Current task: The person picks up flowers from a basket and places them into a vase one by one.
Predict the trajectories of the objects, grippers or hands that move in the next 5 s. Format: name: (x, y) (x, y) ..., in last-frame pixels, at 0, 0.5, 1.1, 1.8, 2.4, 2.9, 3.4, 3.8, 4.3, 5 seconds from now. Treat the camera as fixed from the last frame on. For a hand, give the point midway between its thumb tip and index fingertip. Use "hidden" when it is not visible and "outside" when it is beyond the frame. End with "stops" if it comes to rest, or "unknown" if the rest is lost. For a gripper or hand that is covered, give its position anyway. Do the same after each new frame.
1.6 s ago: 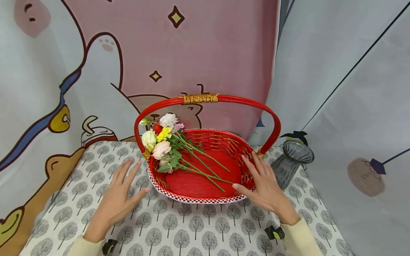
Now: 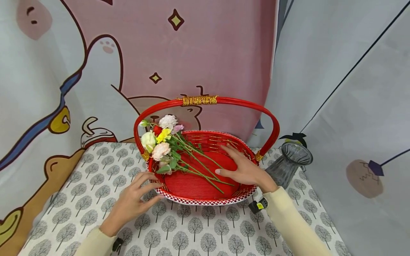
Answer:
right hand: (222, 158) (216, 153) (210, 148) (202, 148) (197, 148) (196, 151) (194, 152) (196, 149) (198, 147) (203, 146)

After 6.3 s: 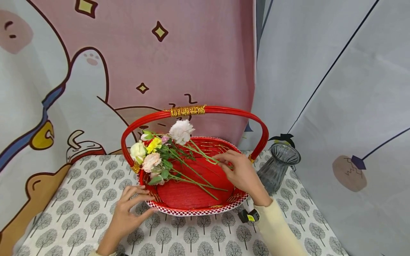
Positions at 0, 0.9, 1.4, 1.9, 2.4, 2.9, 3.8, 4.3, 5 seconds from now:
pale pink peony stem with bud: (182, 134) (216, 138) (246, 126) (274, 111) (298, 98) (314, 78) (349, 51) (351, 52) (334, 74)
right hand: (221, 162) (248, 172) (264, 167) (279, 158) (292, 148) (302, 131) (317, 108) (318, 107) (308, 119)

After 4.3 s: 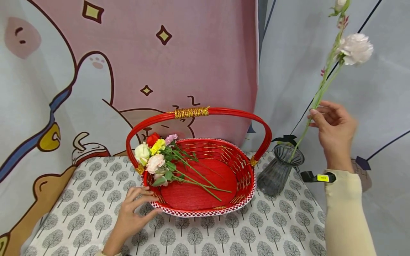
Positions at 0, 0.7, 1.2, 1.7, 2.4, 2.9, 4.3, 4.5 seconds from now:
pale pink peony stem with bud: (354, 53) (337, 75) (322, 89) (312, 102) (298, 119) (296, 118) (291, 116) (291, 116)
right hand: (321, 108) (311, 119) (304, 128) (299, 136) (291, 150) (290, 150) (287, 148) (281, 151)

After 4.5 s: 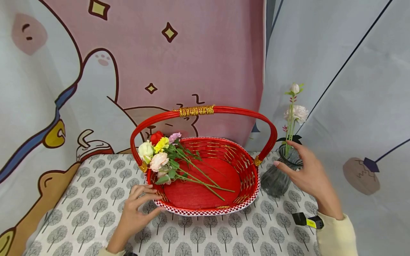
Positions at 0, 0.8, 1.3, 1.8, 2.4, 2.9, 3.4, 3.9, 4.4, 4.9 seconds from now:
right hand: (286, 151) (258, 157) (242, 154) (229, 152) (219, 155) (214, 155) (213, 155) (207, 158) (203, 158) (201, 159)

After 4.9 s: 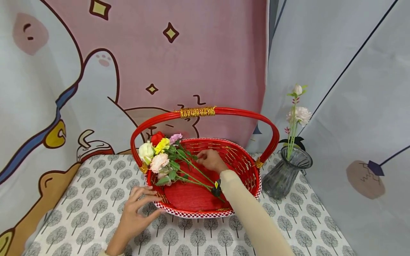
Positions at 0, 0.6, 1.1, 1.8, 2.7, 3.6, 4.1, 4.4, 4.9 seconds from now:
pink carnation: (176, 139) (176, 139) (180, 137) (184, 131) (189, 126) (220, 130) (249, 130) (273, 122) (315, 99)
right hand: (202, 161) (203, 160) (208, 156) (212, 151) (220, 150) (250, 160) (271, 160) (285, 155) (306, 141)

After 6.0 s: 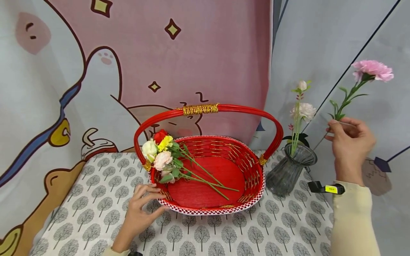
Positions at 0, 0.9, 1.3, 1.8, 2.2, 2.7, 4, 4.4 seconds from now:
pink carnation: (370, 75) (346, 94) (338, 103) (330, 111) (325, 120) (323, 130) (320, 135) (320, 135)
right hand: (341, 119) (332, 134) (325, 142) (317, 146) (312, 152) (310, 153) (284, 147) (269, 150)

